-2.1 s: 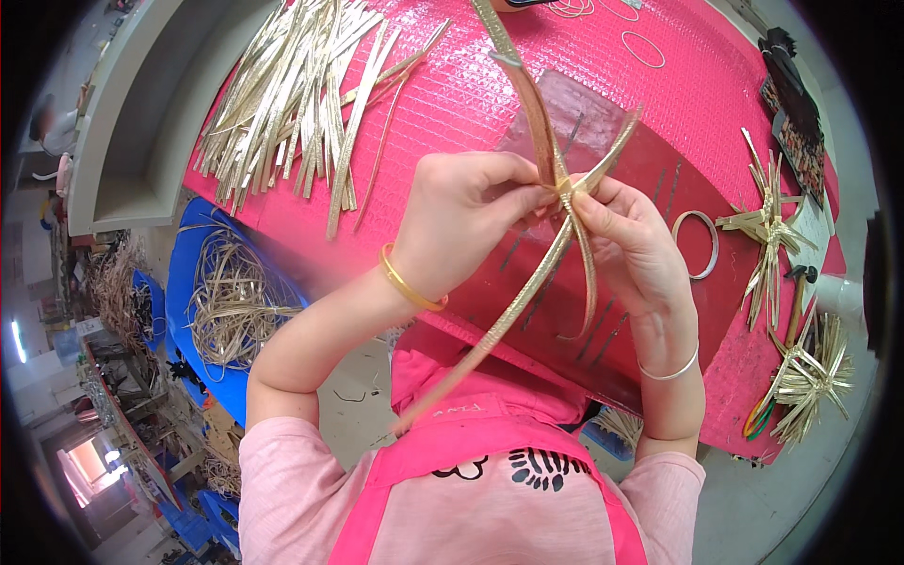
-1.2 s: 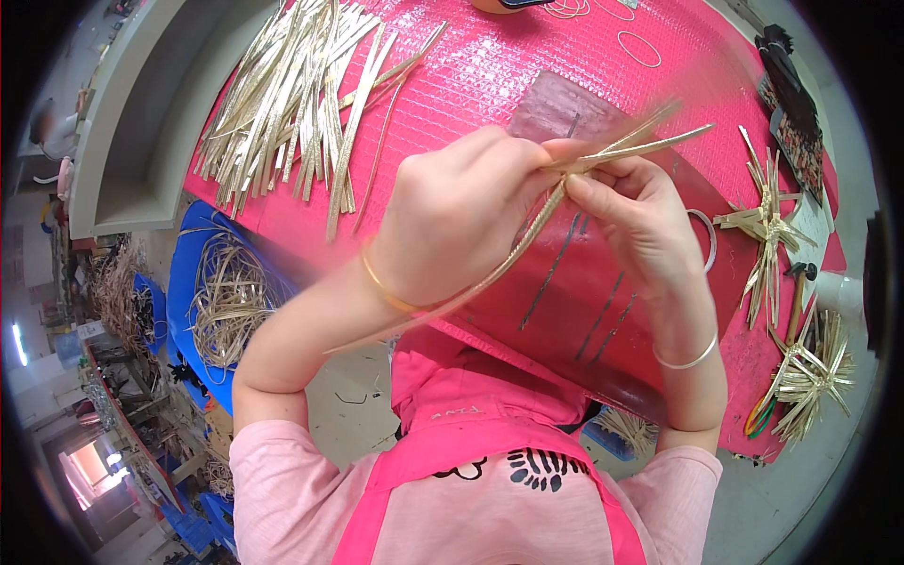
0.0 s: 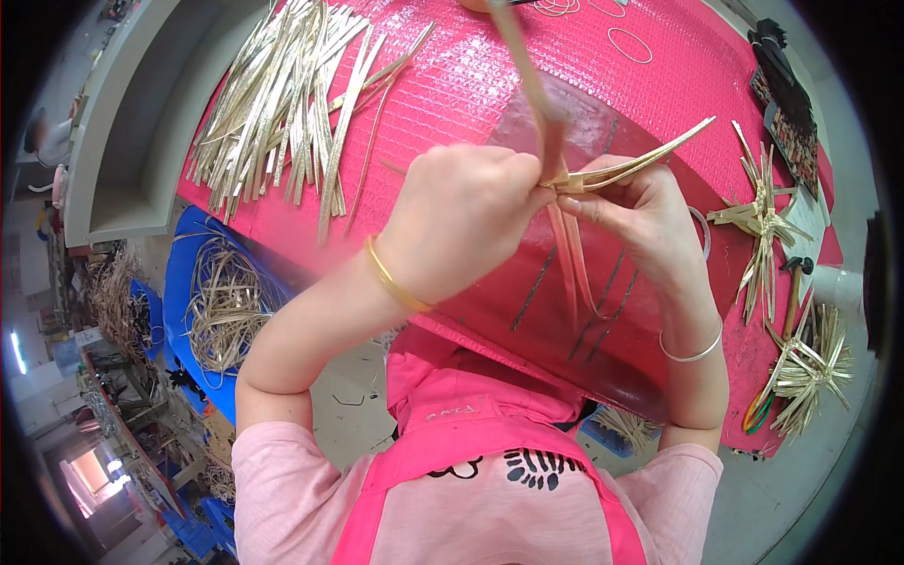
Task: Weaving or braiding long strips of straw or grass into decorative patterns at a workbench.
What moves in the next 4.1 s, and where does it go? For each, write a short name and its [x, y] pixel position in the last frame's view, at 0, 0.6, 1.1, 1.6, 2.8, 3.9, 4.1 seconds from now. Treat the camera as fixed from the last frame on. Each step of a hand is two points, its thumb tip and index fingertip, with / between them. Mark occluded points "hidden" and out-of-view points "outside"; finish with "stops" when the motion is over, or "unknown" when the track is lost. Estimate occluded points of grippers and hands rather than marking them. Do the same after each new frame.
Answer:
braided gold strip piece: [561, 184] [543, 187] [553, 170] [553, 148] [542, 183] [555, 131] [553, 143]
left hand: [532, 195]/[532, 172] [524, 208]/[529, 201] [542, 215]/[558, 195] [538, 158]/[538, 161] [520, 189]/[520, 183] [547, 147]/[539, 156] [561, 161]/[552, 161]
right hand: [567, 199]/[562, 188] [549, 202]/[543, 189] [569, 192]/[552, 180] [560, 187]/[563, 172] [557, 197]/[547, 189] [570, 168]/[562, 158] [568, 174]/[558, 167]

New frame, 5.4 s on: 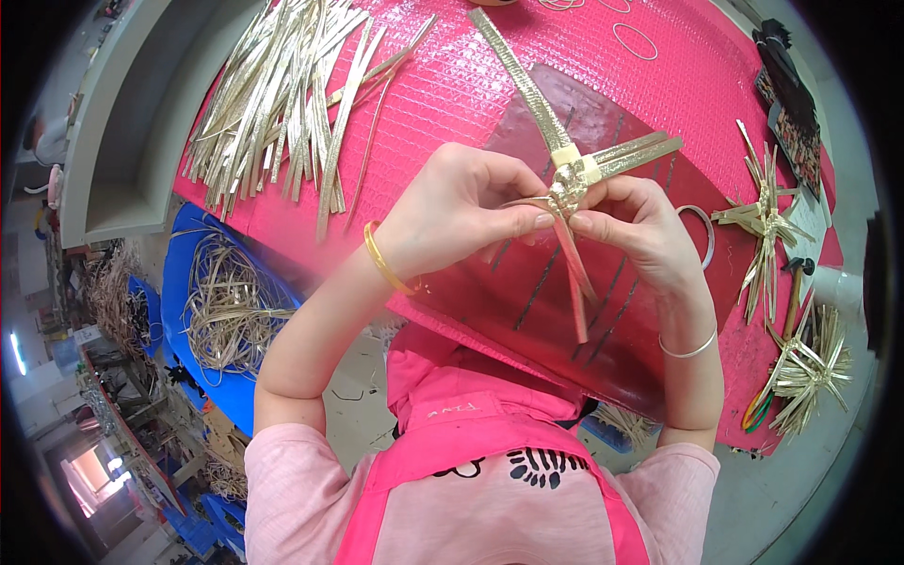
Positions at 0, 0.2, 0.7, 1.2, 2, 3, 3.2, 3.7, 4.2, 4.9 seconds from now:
braided gold strip piece: [569, 182] [571, 188] [559, 168] [561, 158] [561, 157] [613, 261] [607, 264] [581, 233] [563, 188] [607, 219]
roll of tape: [694, 239] [694, 239] [694, 239] [694, 239] [694, 239] [671, 251] [664, 255] [672, 282] [641, 270] [636, 277]
left hand: [551, 223]/[550, 214] [534, 201]/[540, 181] [534, 195]/[535, 189] [545, 193]/[553, 190] [558, 189]/[558, 197] [596, 289]/[601, 288] [595, 290]/[598, 291] [565, 269]/[570, 269] [554, 225]/[571, 225] [573, 246]/[594, 226]
right hand: [578, 217]/[562, 202] [577, 215]/[563, 209] [561, 198]/[561, 191] [572, 199]/[560, 192] [582, 186]/[572, 177] [673, 254]/[682, 236] [640, 258]/[660, 248] [597, 256]/[596, 256] [575, 228]/[574, 241] [586, 251]/[576, 239]

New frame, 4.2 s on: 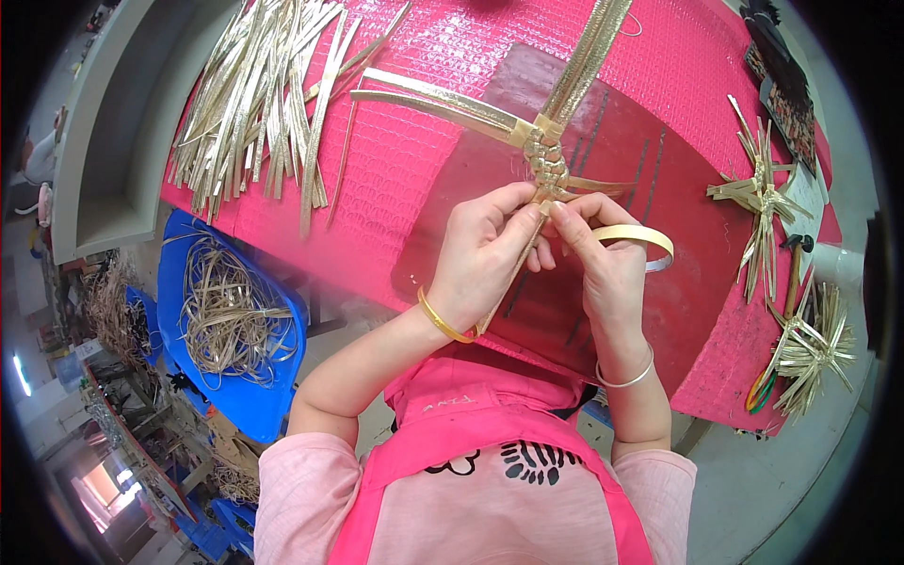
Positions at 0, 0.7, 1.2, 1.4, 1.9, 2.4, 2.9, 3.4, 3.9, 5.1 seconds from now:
braided gold strip piece: [547, 165] [595, 196] [616, 202] [603, 191] [564, 185] [515, 133] [518, 140] [554, 195] [575, 187] [561, 211]
roll of tape: [633, 247] [627, 254] [632, 262] [621, 246] [642, 270] [663, 302] [659, 234] [640, 196] [631, 251] [621, 267]
left hand: [540, 205]/[558, 205] [560, 225]/[582, 204] [560, 222]/[572, 217] [564, 210]/[557, 205] [571, 224]/[574, 206] [572, 227]/[573, 184] [494, 177]/[480, 179] [537, 205]/[550, 208] [542, 207]/[556, 204] [552, 249]/[555, 219]
right hand: [561, 207]/[562, 220] [575, 230]/[564, 219] [585, 233]/[591, 210] [586, 218]/[588, 212] [577, 216]/[589, 221] [682, 272]/[669, 189] [603, 191]/[601, 204] [564, 172]/[582, 172] [563, 214]/[566, 242] [575, 236]/[579, 228]

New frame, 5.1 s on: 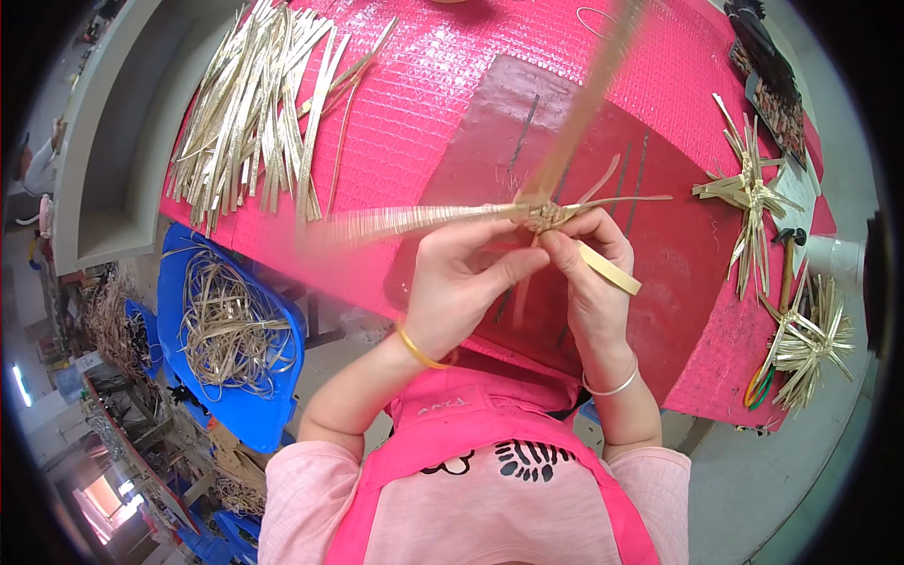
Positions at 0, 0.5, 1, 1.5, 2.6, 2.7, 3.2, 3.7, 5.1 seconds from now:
braided gold strip piece: [542, 215] [559, 187] [551, 191] [509, 175] [774, 215] [783, 216] [765, 214] [755, 203] [795, 326]
roll of tape: [605, 267] [610, 267] [621, 262] [621, 247] [603, 274] stops
small stack of braided gold pieces: [747, 192] [747, 192] [747, 192] [747, 192] [758, 210] [755, 205] [760, 216] [746, 217] [791, 326]
left hand: [535, 253]/[538, 223] [535, 236]/[538, 217] [524, 236]/[526, 201] [495, 213]/[506, 210] [728, 220]/[724, 203] [726, 221]/[727, 204] [730, 236]/[735, 223] [719, 261]/[724, 240] [573, 287]/[584, 265]
right hand: [557, 238]/[561, 231] [546, 232]/[558, 227] [538, 228]/[554, 235] [597, 278]/[597, 244] [773, 210]/[768, 214] [781, 199]/[774, 205] [758, 209]/[761, 213] [737, 215]/[757, 209] [780, 331]/[813, 330]

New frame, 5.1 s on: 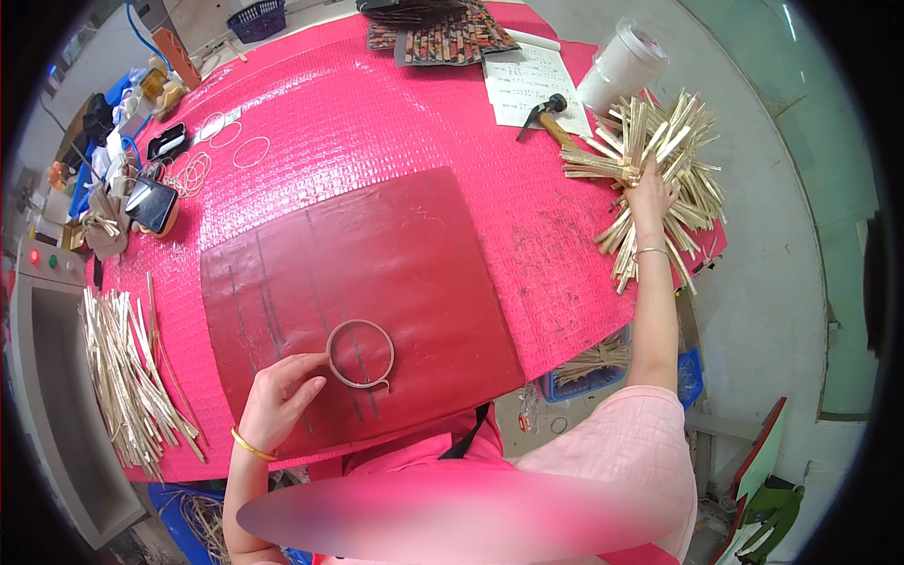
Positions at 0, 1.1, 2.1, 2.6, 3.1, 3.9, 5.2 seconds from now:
roll of tape: [360, 353] [360, 353] [360, 353] [364, 321] [425, 285] stops
small stack of braided gold pieces: [633, 172] [701, 159] [655, 149] [651, 157] stops
pile of flat gold strips: [127, 374] [127, 374] [127, 374] [127, 374] [127, 374] [127, 374] [160, 393]
taped pair of gold strips: hidden hidden hidden hidden hidden [220, 330] [201, 374]
left hand: [321, 382]/[324, 358] [345, 410]/[343, 384] [351, 408]/[345, 378] [276, 406]/[262, 384] [169, 353]/[156, 349] [174, 358]/[182, 356] [151, 350]/[134, 350]
right hand: [626, 188]/[654, 149] [680, 169]/[716, 161] [626, 109]/[654, 89] [346, 362]/[354, 348] [348, 378]/[343, 357] [207, 327]/[223, 327] [185, 369]/[183, 336]

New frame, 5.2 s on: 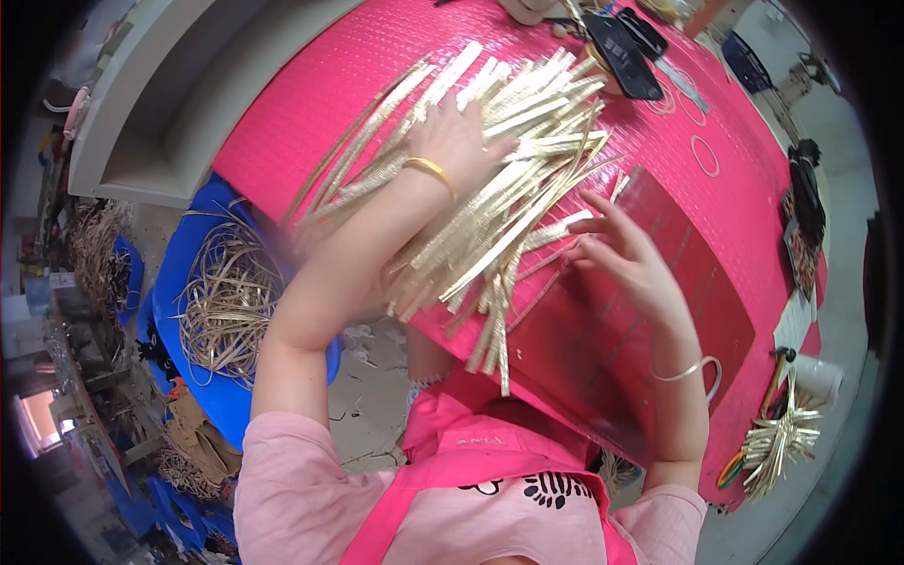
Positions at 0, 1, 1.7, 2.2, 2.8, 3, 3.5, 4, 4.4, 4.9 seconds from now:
pile of flat gold strips: [459, 177] [572, 249] stops
taped pair of gold strips: [572, 251] [650, 370] [699, 377] [659, 362] [671, 332] [667, 324] [667, 330] [677, 332] [686, 337] [678, 316]
taped pair of gold strips: hidden hidden [688, 290] [659, 319] [653, 324] [651, 319] [658, 329] [667, 331] [672, 342] [661, 315]
left hand: [512, 140]/[470, 105] [613, 352]/[608, 345] [702, 298]/[686, 283] [668, 318]/[659, 316] [653, 329]/[652, 317] [650, 333]/[644, 315] [658, 341]/[663, 324] [673, 345]/[660, 343] [660, 352]/[674, 335] [677, 338]/[666, 337]
right hand: [584, 238]/[583, 197] [648, 373]/[641, 372] [689, 379]/[683, 368] [656, 369]/[655, 346] [674, 343]/[679, 324] [667, 337]/[670, 321] [662, 347]/[663, 326] [675, 345]/[687, 331] [684, 342]/[668, 330] [676, 327]/[671, 318]

